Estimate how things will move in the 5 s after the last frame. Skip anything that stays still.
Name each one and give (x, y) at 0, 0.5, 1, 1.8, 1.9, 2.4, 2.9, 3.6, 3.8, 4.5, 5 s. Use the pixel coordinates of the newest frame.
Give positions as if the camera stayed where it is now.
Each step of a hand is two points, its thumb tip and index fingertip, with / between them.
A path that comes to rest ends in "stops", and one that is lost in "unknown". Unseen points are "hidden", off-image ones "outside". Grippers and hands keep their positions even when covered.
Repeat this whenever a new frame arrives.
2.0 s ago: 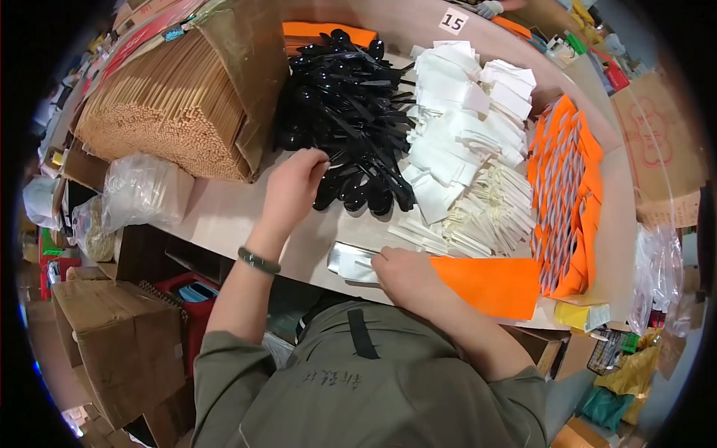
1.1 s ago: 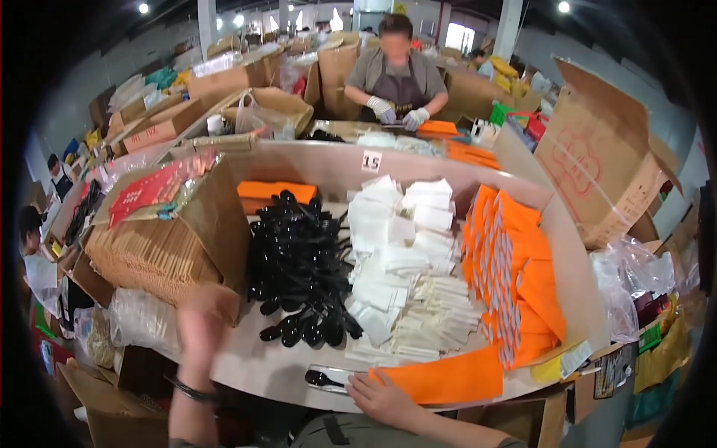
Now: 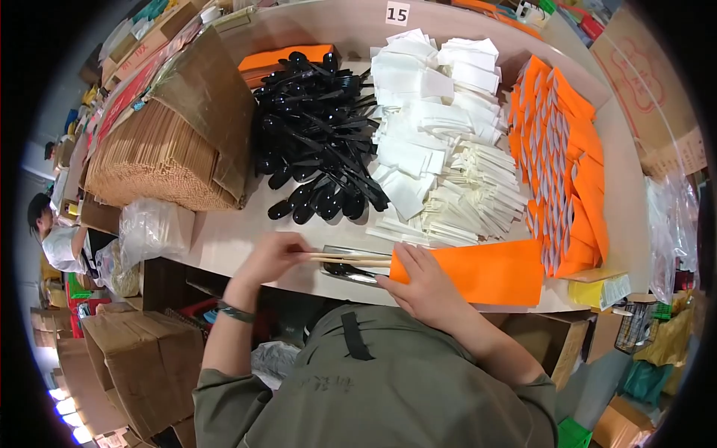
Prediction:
metal loading tray: (354, 264) (329, 245) (354, 247) (349, 194) (351, 209) (378, 236) (366, 274) (352, 266) stops
orange paper sleeve: (470, 272) (456, 276) (479, 277) (579, 200) (602, 197) hidden hidden hidden hidden hidden hidden
black plastic spoon: hidden hidden hidden hidden hidden hidden hidden hidden hidden (347, 219) (344, 264)
folded white napkin: hidden hidden hidden hidden hidden hidden hidden (404, 188) (404, 190) (361, 262) (364, 258)
pair of wooden chopsticks: (350, 259) (373, 245) hidden hidden hidden hidden hidden hidden hidden hidden hidden
left hand: (307, 256)/(308, 254) (372, 251)/(363, 239) (394, 236)/(405, 237) (326, 243)/(308, 221) (336, 266)/(323, 249) (356, 286)/(348, 262) (355, 293)/(361, 253) (302, 167)/(308, 157) (307, 172)/(307, 168) (328, 234)/(331, 224) (253, 195)/(256, 186)
right hand: (393, 290)/(380, 274) (381, 282)/(385, 258) (393, 281)/(390, 257) (501, 197)/(515, 198) (528, 206)/(543, 195) (410, 281)/(429, 272) (383, 278)/(392, 278) (403, 209)/(408, 207) (408, 210)/(413, 210) (368, 261)/(369, 253) (390, 288)/(375, 269)

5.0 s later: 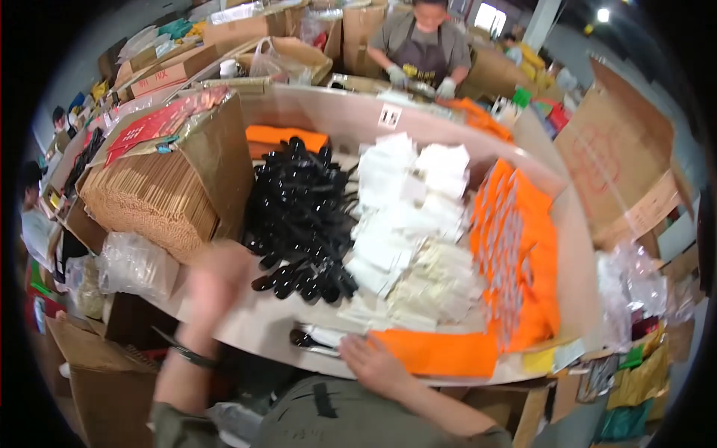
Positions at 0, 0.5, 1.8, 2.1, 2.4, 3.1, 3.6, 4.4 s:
metal loading tray: (320, 340) (320, 340) (333, 342) (335, 327) (358, 340) (337, 353) (342, 355) (321, 350)
orange paper sleeve: (432, 353) (432, 353) (425, 358) (482, 321) hidden hidden hidden hidden
left hand: (239, 268)/(243, 261) (157, 178)/(157, 175) (335, 360)/(327, 327) (314, 327)/(319, 305) (340, 388)/(350, 357) (308, 371)/(315, 339) (310, 372)/(315, 338) (306, 273)/(314, 263)
right hand: (355, 367)/(342, 349) (359, 373)/(349, 357) (353, 366)/(356, 353) (385, 328)/(397, 325) (429, 370)/(433, 348) (373, 353)/(380, 351) (382, 349)/(389, 349) (380, 283)/(383, 281)

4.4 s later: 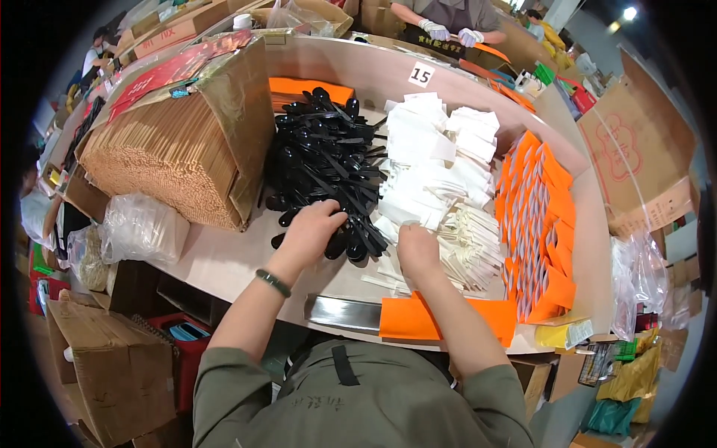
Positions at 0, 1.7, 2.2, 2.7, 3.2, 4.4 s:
metal loading tray: (345, 314) (345, 314) (345, 314) (345, 314) (351, 303) (383, 288)
orange paper sleeve: (448, 319) (448, 319) (446, 311) (446, 313) (426, 327) hidden
folded white napkin: (389, 230) (373, 309) (373, 309) (373, 309) (368, 309) hidden
pair of wooden chopsticks: hidden hidden hidden (313, 300) (341, 284) hidden
left hand: (330, 227)/(339, 216) (182, 219)/(179, 206) (154, 134)/(155, 127) (259, 295)/(261, 292) (335, 291)/(325, 276) (346, 322)/(347, 298)
right hand: (404, 241)/(406, 239) (533, 231)/(528, 243) (380, 334)/(374, 314) (382, 334)/(371, 321) (372, 327)/(379, 310) (400, 311)/(414, 309)

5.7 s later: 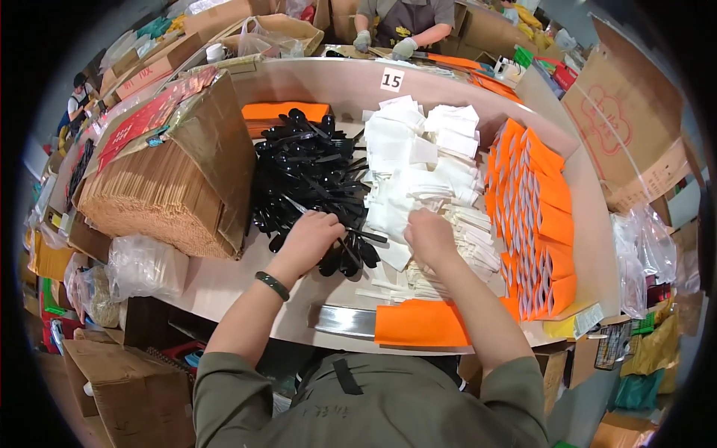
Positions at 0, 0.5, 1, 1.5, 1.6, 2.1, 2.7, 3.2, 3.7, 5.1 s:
metal loading tray: (344, 321) (344, 321) (344, 321) (344, 321) (344, 321) (344, 321) (351, 319) (359, 320) (401, 307) (341, 325)
orange paper sleeve: (437, 324) (437, 324) (437, 324) (437, 324) (437, 324) (437, 324) (438, 325) (455, 321) hidden hidden
black plastic spoon: hidden (299, 261) (341, 313) (344, 312) (344, 312) (344, 312) (350, 322) hidden hidden hidden
folded white napkin: (399, 227) (335, 314) (348, 303) (365, 309) (365, 309) (365, 309) hidden hidden hidden hidden
pair of wooden chopsticks: hidden hidden hidden hidden hidden (144, 175) (349, 307) hidden hidden hidden
left hand: (331, 240)/(335, 236) (304, 270)/(303, 260) (321, 295)/(321, 291) (161, 168)/(159, 163) (153, 158)/(154, 156) (134, 204)/(135, 194) (338, 310)/(326, 301) (354, 332)/(351, 299) (366, 351)/(365, 329) (300, 268)/(302, 253)
right hand: (408, 233)/(413, 232) (357, 323)/(359, 319) (367, 336)/(358, 321) (378, 336)/(369, 321) (382, 334)/(372, 319) (388, 337)/(376, 322) (372, 341)/(365, 320) (373, 339)/(366, 321) (462, 307)/(462, 280) (432, 266)/(432, 259)

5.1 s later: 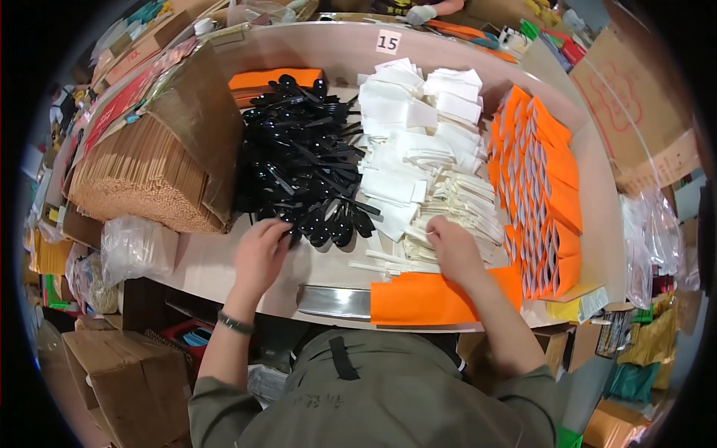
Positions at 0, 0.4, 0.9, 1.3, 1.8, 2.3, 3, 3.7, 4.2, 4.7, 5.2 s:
metal loading tray: (335, 301) (335, 301) (335, 301) (335, 301) (335, 301) (335, 301) (335, 301) (335, 301) (335, 301) (346, 292) (375, 291)
black plastic spoon: hidden hidden hidden hidden hidden (286, 262) (313, 279) (341, 295) (341, 295) (351, 295) hidden
folded white napkin: hidden hidden hidden hidden (387, 216) (328, 294) (344, 293) (360, 291) (360, 291) hidden hidden
left hand: (289, 242)/(291, 227) (335, 198)/(333, 196) (314, 195)/(306, 189) (304, 195)/(297, 191) (299, 257)/(302, 248) (282, 273)/(282, 267) (339, 301)/(337, 294) (146, 148)/(149, 142) (280, 288)/(280, 285) (334, 282)/(317, 267) (355, 315)/(353, 281)
right hand: (430, 239)/(430, 232) (405, 245)/(406, 237) (381, 260)/(381, 253) (384, 256)/(388, 251) (400, 234)/(400, 228) (360, 292)/(362, 288) (369, 318)/(359, 301) (384, 313)/(376, 301) (386, 315)/(372, 301) (378, 317)/(380, 295) (373, 319)/(366, 306)

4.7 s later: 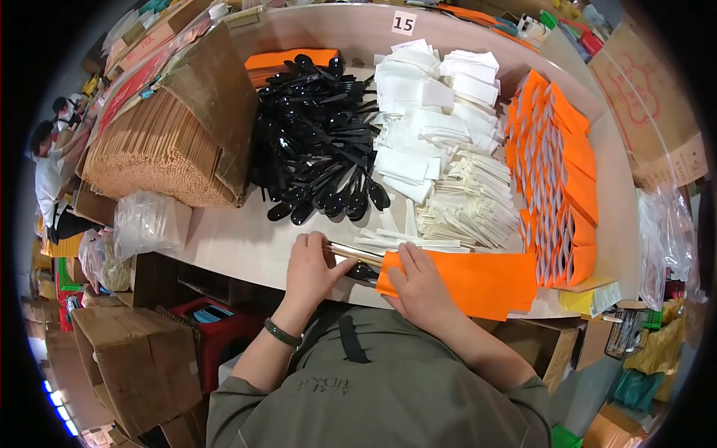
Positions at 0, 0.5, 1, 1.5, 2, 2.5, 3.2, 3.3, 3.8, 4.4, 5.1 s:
metal loading tray: (356, 267) (386, 267) (415, 266) (376, 262) (363, 280) (335, 273) stops
orange paper sleeve: hidden hidden hidden (485, 266) (460, 268) (459, 280) stops
black plastic spoon: hidden hidden hidden hidden hidden hidden hidden hidden (335, 200) (344, 265) (344, 265)
folded white napkin: hidden hidden hidden hidden hidden (406, 189) (411, 166) (383, 196) (335, 268) (363, 261) (363, 261)
left hand: (346, 258)/(329, 243) (365, 292)/(364, 256) (399, 307)/(398, 282) (361, 284)/(351, 261) (357, 294)/(363, 261) (305, 253)/(302, 238) (330, 164)/(334, 161) (331, 159)/(332, 152) (317, 216)/(320, 210) (187, 144)/(183, 140) (189, 229)/(193, 227)
right hand: (389, 296)/(392, 273) (383, 298)/(377, 283) (442, 278)/(451, 255) (410, 268)/(426, 270) (382, 277)/(392, 278) (392, 234)/(402, 228) (419, 185)/(423, 183) (393, 218)/(400, 218) (349, 280)/(350, 270) (377, 292)/(367, 277) (392, 293)/(380, 278)

